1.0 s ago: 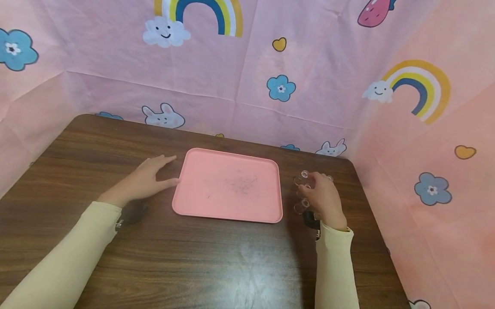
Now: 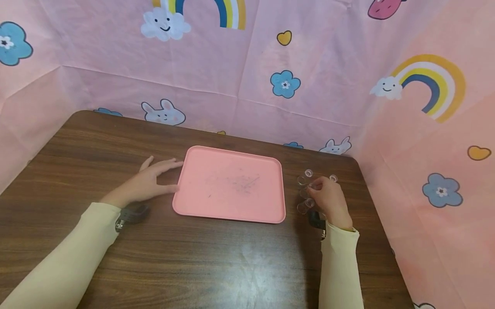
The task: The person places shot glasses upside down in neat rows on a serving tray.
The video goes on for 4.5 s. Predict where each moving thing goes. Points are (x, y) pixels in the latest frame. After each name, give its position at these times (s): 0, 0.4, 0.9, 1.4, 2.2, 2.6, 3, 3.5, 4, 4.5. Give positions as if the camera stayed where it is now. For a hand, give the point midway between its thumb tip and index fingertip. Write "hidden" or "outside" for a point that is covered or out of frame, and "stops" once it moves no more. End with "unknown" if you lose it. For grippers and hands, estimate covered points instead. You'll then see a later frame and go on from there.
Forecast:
clear shot glass: (306, 190) (306, 187) (298, 176) (285, 172) (269, 175) (268, 178) stops
right hand: (303, 187) (304, 184) (294, 175) (277, 170) (261, 174) (259, 177) (277, 170) (295, 174) stops

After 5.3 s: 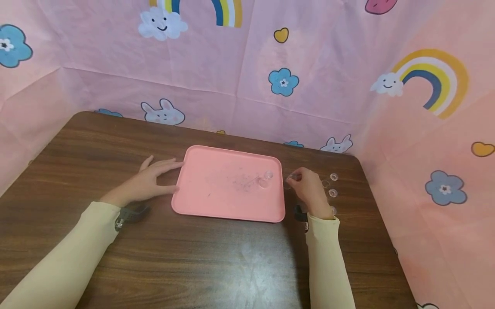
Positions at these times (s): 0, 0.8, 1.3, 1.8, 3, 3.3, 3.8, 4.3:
clear shot glass: (293, 178) (288, 172) (278, 178) (273, 180) (266, 193) stops
right hand: (283, 178) (282, 172) (272, 178) (266, 181) (260, 192) (283, 176) (324, 173) (323, 179)

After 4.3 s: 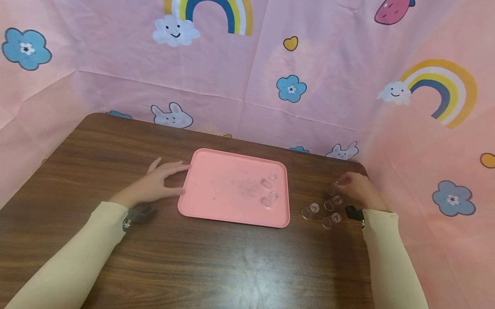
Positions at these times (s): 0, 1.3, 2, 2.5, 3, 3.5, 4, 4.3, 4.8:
clear shot glass: (335, 188) (305, 168) (284, 167) (277, 169) (268, 172) (249, 177) (218, 180) (211, 186) (212, 190)
right hand: (328, 185) (300, 168) (278, 166) (270, 169) (262, 171) (244, 175) (212, 178) (205, 184) (205, 187)

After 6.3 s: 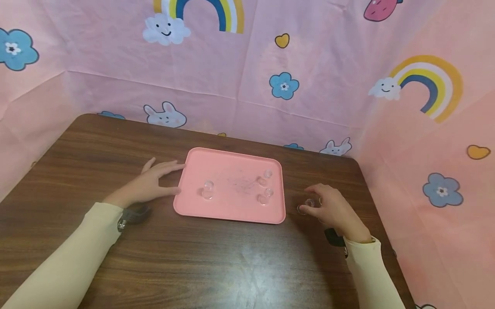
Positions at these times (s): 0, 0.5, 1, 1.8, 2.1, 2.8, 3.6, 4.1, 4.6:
clear shot glass: (305, 205) (305, 206) (304, 206) (299, 193) (290, 180) (264, 170) (238, 170) (221, 168) (212, 172)
right hand: (295, 199) (298, 206) (297, 206) (292, 193) (284, 179) (258, 170) (232, 168) (214, 166) (205, 169)

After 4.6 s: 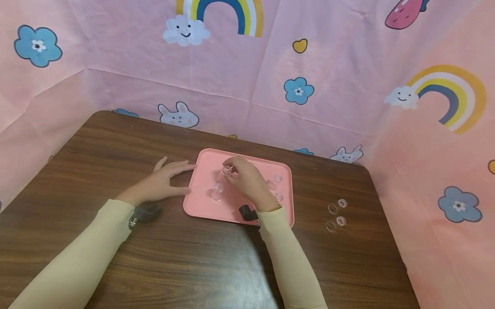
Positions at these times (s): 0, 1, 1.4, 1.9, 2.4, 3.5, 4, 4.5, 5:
clear shot glass: hidden hidden hidden (339, 205) (338, 204) (334, 202) (327, 196) (304, 176) (287, 165)
right hand: (217, 170) (246, 171) (305, 181) (332, 200) (333, 201) (327, 199) (321, 192) (299, 173) (282, 163)

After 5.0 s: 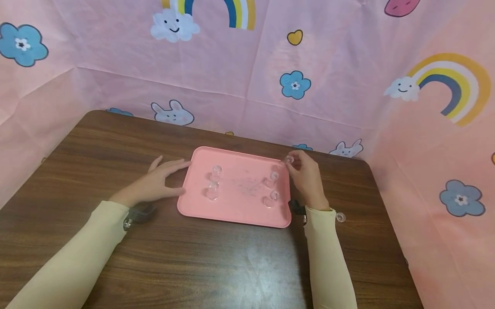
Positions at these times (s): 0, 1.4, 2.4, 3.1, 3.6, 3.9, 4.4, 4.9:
clear shot glass: (285, 162) (273, 169) stops
clear shot glass: (340, 218) (340, 218) (340, 218) (338, 219) (335, 217) (325, 205) (304, 183) (289, 174)
right hand: (279, 160) (266, 168) (321, 192) (331, 218) (328, 216) (318, 203) (297, 181) (283, 175)

